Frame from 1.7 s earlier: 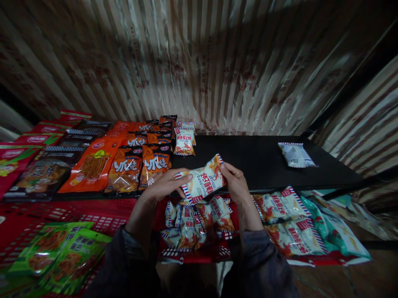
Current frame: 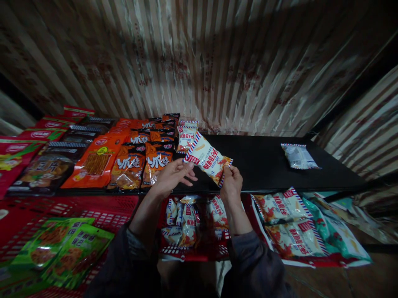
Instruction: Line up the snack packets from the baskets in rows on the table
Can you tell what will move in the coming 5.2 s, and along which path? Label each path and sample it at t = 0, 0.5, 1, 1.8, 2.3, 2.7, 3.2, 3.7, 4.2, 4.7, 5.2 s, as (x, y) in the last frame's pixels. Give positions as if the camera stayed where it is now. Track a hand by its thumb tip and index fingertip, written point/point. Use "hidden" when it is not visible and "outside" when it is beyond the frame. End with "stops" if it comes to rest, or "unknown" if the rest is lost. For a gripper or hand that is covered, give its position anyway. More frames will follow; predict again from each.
white shrimp snack packet with striped edges: (209, 159) (197, 160) (192, 163) (188, 166) (188, 164) (195, 157) (202, 165) (214, 163) (215, 164) (208, 154) (208, 152)
left hand: (196, 163)/(191, 171) (181, 151)/(180, 158) (179, 152)/(177, 155) (176, 150)/(173, 161) (173, 148)/(174, 156) (195, 163)/(193, 153) (202, 168)/(200, 158) (206, 176)/(205, 172) (205, 179)/(206, 172) (200, 167)/(197, 161) (198, 166)/(194, 157)
right hand: (225, 164)/(225, 167) (210, 171)/(211, 172) (204, 177)/(204, 179) (201, 184)/(200, 185) (199, 183)/(200, 184) (202, 179)/(203, 177) (214, 167)/(210, 162) (221, 163)/(220, 162) (223, 161)/(221, 163) (213, 165)/(216, 159) (208, 168)/(214, 158)

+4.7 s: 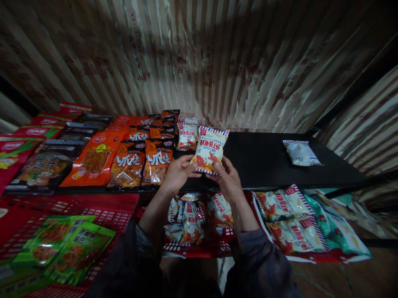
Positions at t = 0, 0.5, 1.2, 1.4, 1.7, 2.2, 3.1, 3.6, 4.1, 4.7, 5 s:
white shrimp snack packet with striped edges: (210, 151) (209, 148) (202, 150) (196, 152) (187, 153) (203, 173) (206, 179) (212, 176) (202, 163) (199, 155) (195, 153)
left hand: (201, 164)/(199, 158) (199, 163)/(195, 154) (199, 157)/(203, 151) (198, 156)/(197, 148) (186, 150)/(187, 147) (202, 168)/(206, 165) (205, 165)/(205, 169) (211, 184)/(211, 177) (201, 165)/(201, 161) (200, 164)/(199, 158) (196, 160)/(195, 156)
right hand: (215, 163)/(217, 156) (210, 166)/(215, 155) (207, 174)/(207, 157) (201, 179)/(197, 162) (187, 189)/(182, 171) (219, 158)/(211, 159) (221, 158)/(216, 166) (228, 157)/(221, 166) (213, 163)/(209, 160) (216, 161)/(212, 158) (208, 165)/(210, 158)

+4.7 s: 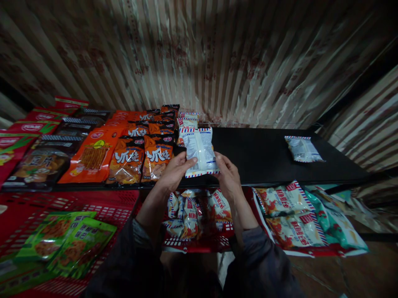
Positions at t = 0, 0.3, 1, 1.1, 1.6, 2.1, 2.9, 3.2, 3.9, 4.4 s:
white shrimp snack packet with striped edges: (200, 151) (195, 149) (194, 147) (194, 146) (203, 143) (217, 142) (200, 148) (201, 152) (207, 157) (206, 156)
left hand: (201, 160)/(199, 154) (197, 156)/(195, 152) (198, 156)/(195, 149) (199, 156)/(196, 148) (193, 153)/(196, 143) (205, 161)/(206, 155) (198, 154)/(197, 154) (200, 158)/(197, 157) (203, 162)/(202, 161) (202, 162)/(200, 159)
right hand: (216, 157)/(212, 154) (209, 162)/(210, 154) (207, 167)/(203, 154) (207, 167)/(202, 154) (196, 171)/(211, 150) (224, 159)/(218, 156) (207, 164)/(207, 166) (214, 158)/(214, 155) (215, 158)/(212, 157) (213, 158)/(211, 157)

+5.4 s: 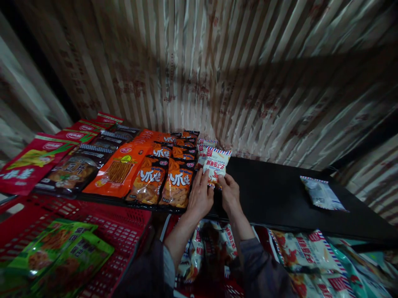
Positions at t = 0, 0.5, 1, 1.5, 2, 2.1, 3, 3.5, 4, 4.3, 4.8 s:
white shrimp snack packet with striped edges: (215, 166) (207, 165) (208, 166) (206, 168) (207, 167) (206, 167) (210, 170) stops
white shrimp snack packet with striped edges: (228, 243) (228, 243) (228, 243) (228, 243) (228, 243) (228, 243) (228, 243) (235, 246) (242, 265) (228, 212) (223, 191)
left hand: (210, 187)/(208, 171) (206, 188)/(203, 174) (206, 190)/(204, 176) (206, 191)/(206, 175) (207, 191)/(206, 175) (206, 191)/(206, 175) (218, 248)/(224, 240) (221, 250)/(219, 238) (220, 265)/(223, 254) (222, 201)/(218, 190) (217, 183)/(213, 182)
right hand: (219, 175)/(218, 172) (213, 174)/(211, 172) (211, 174)/(220, 165) (210, 168)/(216, 160) (209, 169)/(215, 161) (209, 170)/(216, 161) (234, 241)/(226, 233) (230, 237)/(234, 228) (248, 250)/(241, 246) (246, 212)/(240, 204) (241, 198)/(238, 191)

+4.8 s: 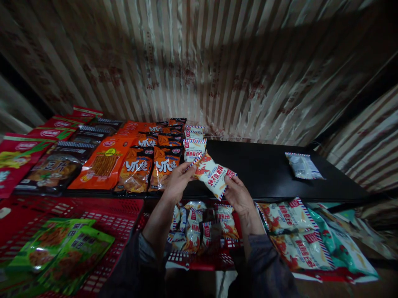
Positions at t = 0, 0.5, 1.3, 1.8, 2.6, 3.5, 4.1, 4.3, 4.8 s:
white shrimp snack packet with striped edges: (212, 175) (212, 174) (219, 182) (215, 160) (213, 159) (204, 160) (204, 167) (203, 169) (199, 170)
left hand: (200, 166)/(198, 165) (199, 170)/(195, 167) (208, 178)/(200, 180) (200, 167)/(193, 173) (211, 170)/(208, 164) (206, 167)/(201, 165) (191, 157)/(190, 163) (190, 158)/(186, 165) (185, 157)/(182, 156)
right hand: (225, 177)/(224, 171) (228, 176)/(227, 168) (236, 174)/(234, 169) (231, 174)/(225, 172) (222, 174)/(220, 177) (214, 177)/(217, 175) (215, 181)/(216, 175) (214, 182)/(215, 176) (211, 186)/(213, 181)

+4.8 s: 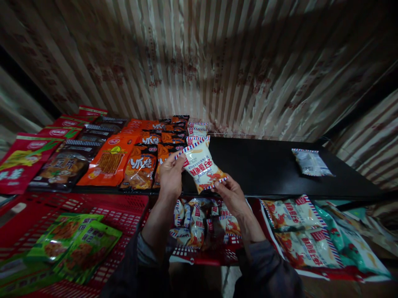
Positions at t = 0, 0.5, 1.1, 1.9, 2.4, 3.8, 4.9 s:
white shrimp snack packet with striped edges: (202, 166) (208, 173) (208, 172) (228, 201) (228, 195) (213, 174) (227, 177)
left hand: (188, 153)/(186, 153) (194, 158)/(190, 159) (195, 159)/(189, 160) (220, 176)/(217, 172) (227, 181)/(221, 174) (196, 160)/(191, 160) (213, 163)/(206, 165)
right hand: (215, 182)/(216, 178) (221, 183)/(221, 178) (226, 182)/(225, 178) (228, 173)/(226, 173) (233, 168)/(230, 169) (240, 175)/(239, 176) (251, 173)/(248, 175)

